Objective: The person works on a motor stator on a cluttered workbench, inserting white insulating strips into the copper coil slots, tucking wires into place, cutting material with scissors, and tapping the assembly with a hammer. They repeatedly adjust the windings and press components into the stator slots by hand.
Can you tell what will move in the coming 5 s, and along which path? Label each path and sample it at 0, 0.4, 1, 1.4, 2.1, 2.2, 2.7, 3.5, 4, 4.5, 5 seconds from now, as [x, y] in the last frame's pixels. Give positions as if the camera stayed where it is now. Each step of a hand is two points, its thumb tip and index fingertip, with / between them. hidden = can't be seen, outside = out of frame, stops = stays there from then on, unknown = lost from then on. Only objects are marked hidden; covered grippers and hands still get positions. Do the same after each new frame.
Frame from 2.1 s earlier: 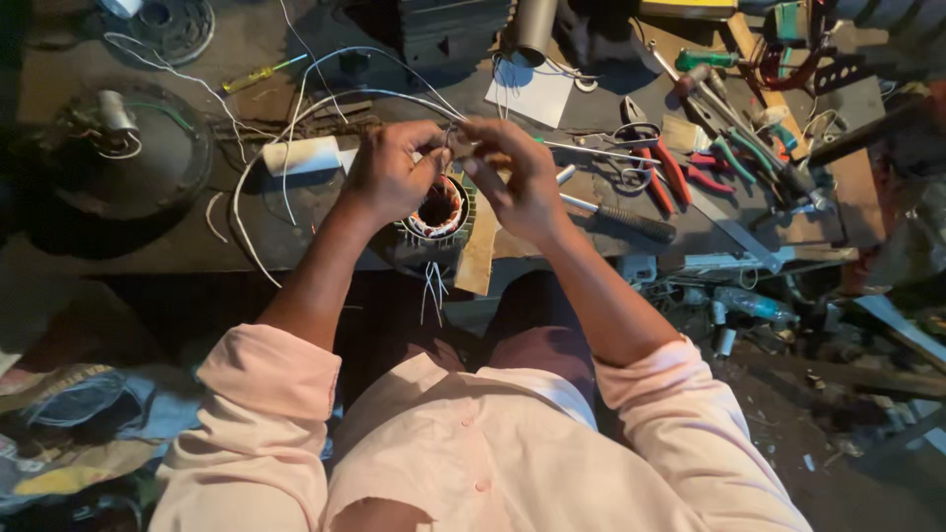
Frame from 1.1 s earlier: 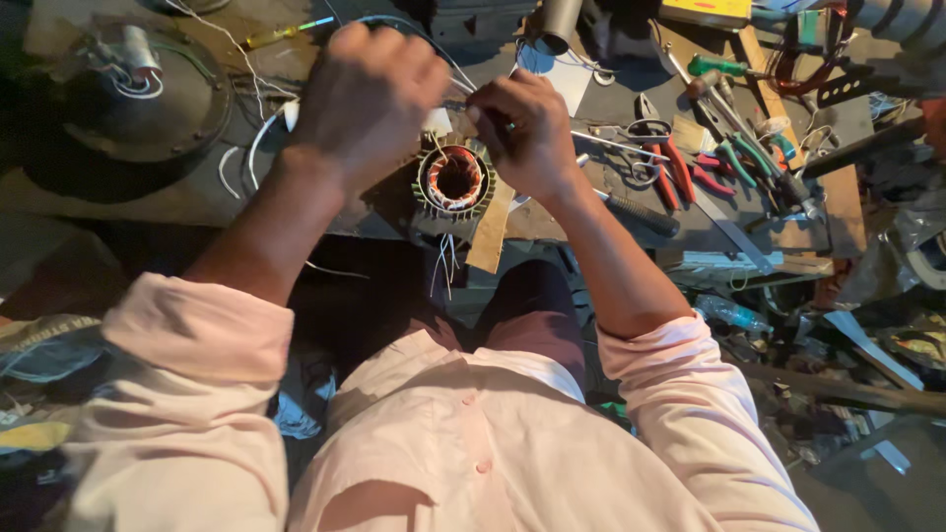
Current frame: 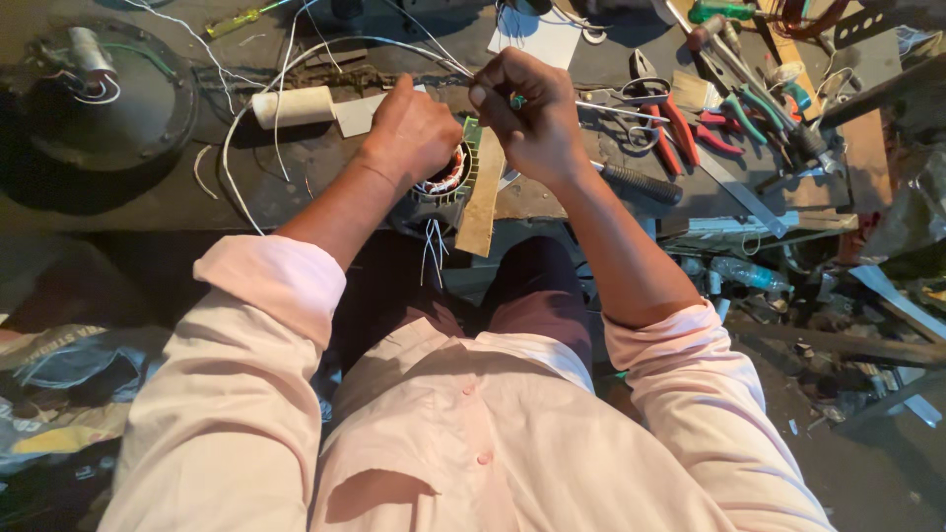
green-handled long screwdriver: [585, 106] [585, 106] [585, 106] [585, 106] [537, 75] [572, 28] [589, 100] [584, 90] [550, 54] [511, 4] [475, 86]
left hand: [439, 135]/[428, 151] [445, 135]/[440, 119] [454, 172]/[455, 166] [449, 172]/[453, 164] [447, 168]/[445, 177] [449, 172]/[446, 180] [452, 173]/[448, 176] [453, 177]/[448, 177] [450, 169]/[445, 173] [457, 174]/[451, 180] [450, 170]/[443, 176]
right hand: [477, 89]/[484, 97] [473, 87]/[480, 95] [494, 147]/[497, 144] [472, 172]/[474, 162] [544, 84]/[544, 59] [574, 55]/[572, 14] [622, 78]/[603, 83] [592, 82]/[581, 71] [556, 49]/[545, 72] outside [470, 63]/[477, 65]

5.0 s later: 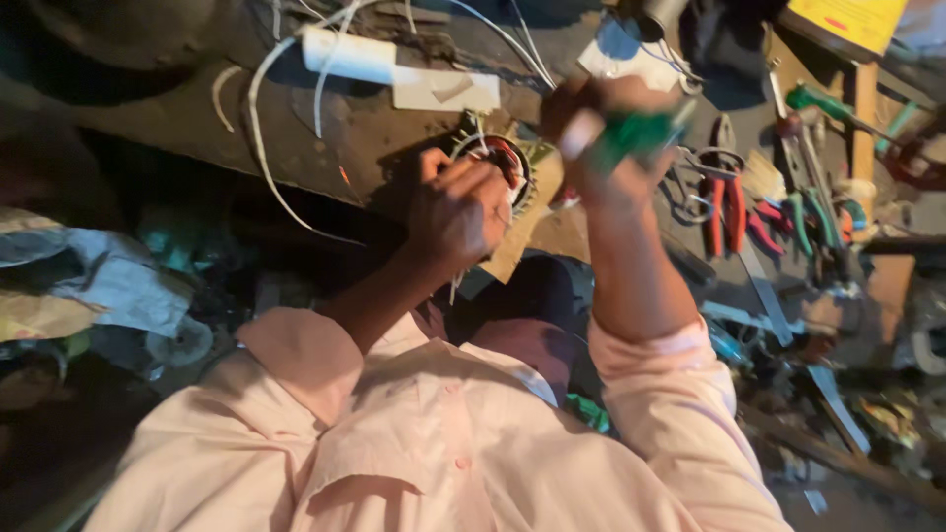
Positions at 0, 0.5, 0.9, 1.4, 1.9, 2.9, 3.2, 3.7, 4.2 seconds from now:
green-handled long screwdriver: [599, 151] [550, 59] [531, 102] [684, 71] [561, 118] [586, 138] stops
left hand: [502, 188]/[494, 193] [503, 194]/[495, 198] [506, 191]/[496, 197] [503, 186]/[498, 195] [506, 183]/[502, 185] [508, 190]/[510, 185] [523, 184]/[514, 176] [484, 133]/[472, 137] [451, 141]/[449, 162]
right hand: [586, 104]/[593, 109] [531, 39]/[559, 12] [500, 142]/[504, 91] [620, 67]/[635, 25] [534, 172]/[545, 148] [564, 192]/[568, 192] [554, 161]/[562, 162] [546, 271]/[560, 255] [488, 302]/[494, 298]

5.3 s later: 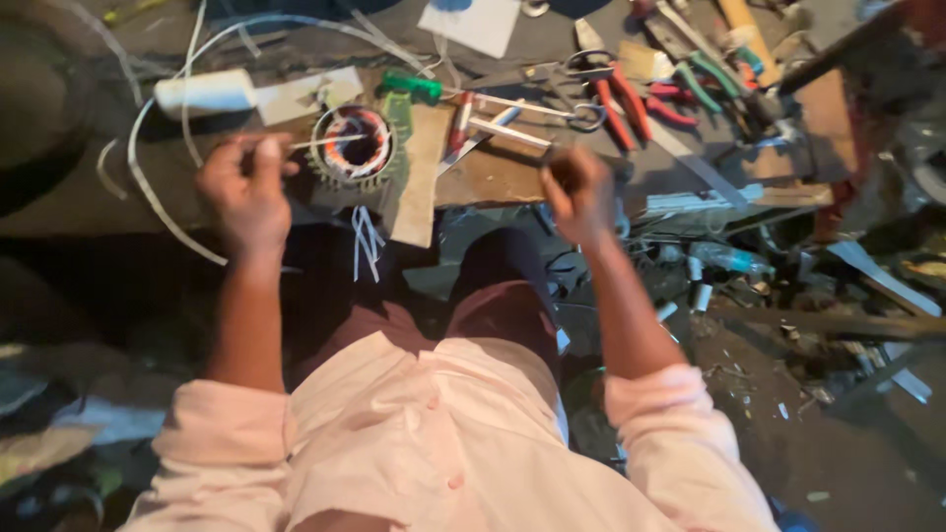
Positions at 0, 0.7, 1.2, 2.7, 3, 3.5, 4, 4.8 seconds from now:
large metal scissors: [544, 74] [551, 59] [444, 225] [336, 177] [337, 176] [337, 164] [566, 120] [582, 107]
left hand: [271, 142]/[281, 144] [275, 56]/[283, 71] [295, 50]/[302, 64] [264, 129]/[278, 137] [267, 132]/[282, 140] [227, 113]/[238, 123] [236, 153]/[239, 167] [252, 136]/[247, 144]
right hand: [546, 174]/[553, 176] [593, 86]/[604, 66] [500, 281]/[461, 271] [400, 222]/[346, 257] [401, 224]/[352, 255] [397, 224]/[350, 232] [570, 173]/[604, 150] [479, 35]/[486, 29]

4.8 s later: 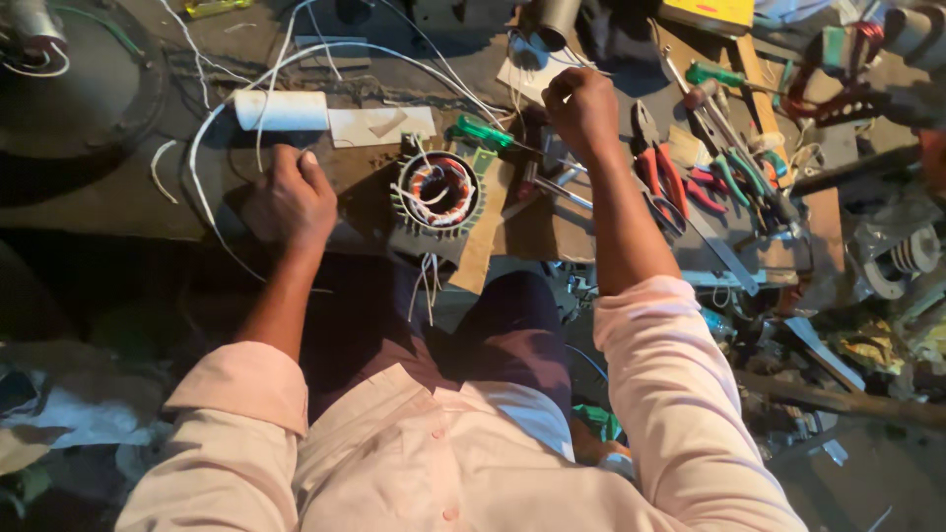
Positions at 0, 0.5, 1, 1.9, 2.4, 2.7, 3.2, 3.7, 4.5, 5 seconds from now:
white insulating sleeve: [562, 68] [561, 42] [566, 133] [576, 307] [472, 386] [493, 349] [477, 355] [488, 337] [481, 222] [481, 264]
left hand: [312, 153]/[303, 160] [319, 148]/[305, 154] [584, 85]/outside [472, 322]/[472, 327] [484, 335]/[489, 347] [467, 351]/[476, 354] [473, 357]/[468, 346] [417, 218]/[420, 195] [412, 158]/[402, 150] [420, 149]/[416, 159]
right hand: [546, 94]/[553, 89] [583, 16]/[582, 14] unknown

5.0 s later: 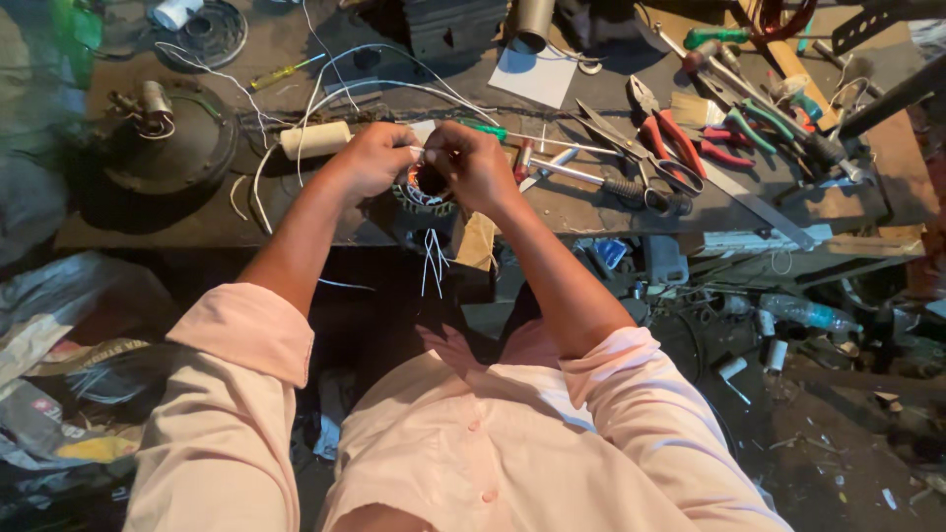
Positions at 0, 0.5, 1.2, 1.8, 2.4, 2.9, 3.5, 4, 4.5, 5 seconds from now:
white insulating sleeve: [488, 244] [489, 247] [488, 241] [471, 199] [453, 158] [498, 232] [498, 229] [499, 227] hidden hidden
left hand: [423, 152]/[422, 162] [409, 132]/[413, 131] [418, 152]/[413, 159] [437, 138]/[440, 146] [434, 162]/[431, 160] [433, 167]/[431, 161] [426, 174]/[425, 162] [434, 169]/[431, 168] [436, 153]/[437, 169] [434, 168]/[434, 167]
right hand: [435, 154]/[436, 153] [442, 153]/[439, 151] [435, 162]/[437, 153] [442, 166]/[435, 159] [448, 168]/[452, 157] [446, 170]/[447, 159] [447, 173]/[442, 161] [455, 174]/[454, 166] [454, 171]/[456, 162] [448, 169]/[450, 164]

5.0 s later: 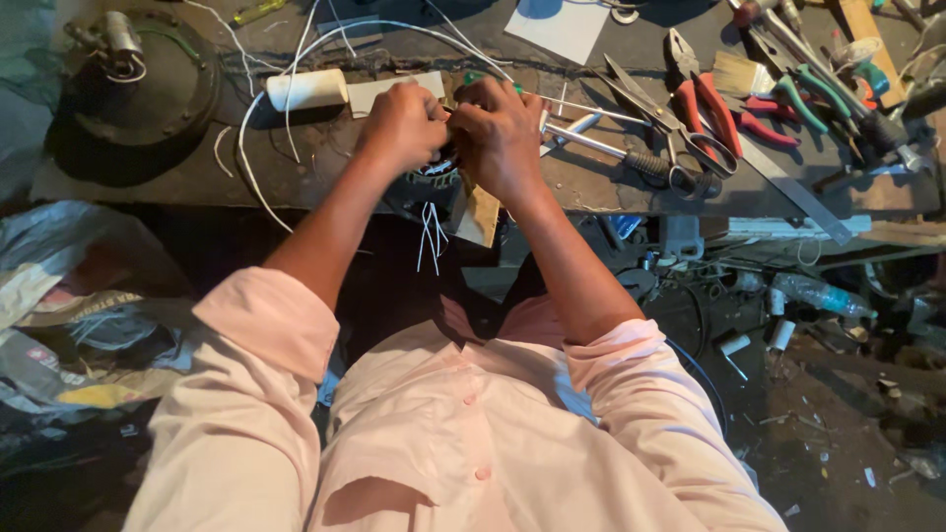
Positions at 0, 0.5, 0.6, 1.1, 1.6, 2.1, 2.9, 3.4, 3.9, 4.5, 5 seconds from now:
white insulating sleeve: hidden hidden hidden [504, 211] [469, 151] [476, 172] [488, 209] [496, 216] stops
short thin copper wire: hidden hidden hidden hidden hidden hidden hidden [342, 157] [497, 304] [510, 311] [517, 302]
left hand: [438, 128]/[439, 126] [437, 122]/[439, 122] [439, 121]/[440, 122] [440, 121]/[432, 118] [442, 131]/[433, 120] [475, 143]/[460, 113] [358, 123]/[342, 126] [359, 143]/[354, 155] [483, 318]/[476, 314] [499, 328]/[488, 323] [506, 318]/[501, 314]
right hand: [453, 133]/[455, 127] [452, 130]/[452, 124] [454, 127]/[453, 122] [452, 128]/[452, 121] [486, 150]/[492, 150] [453, 112]/[463, 139] [548, 239]/[544, 252] [577, 279]/[587, 266] [517, 306]/[519, 296] [526, 304]/[526, 302] [521, 310]/[523, 310]

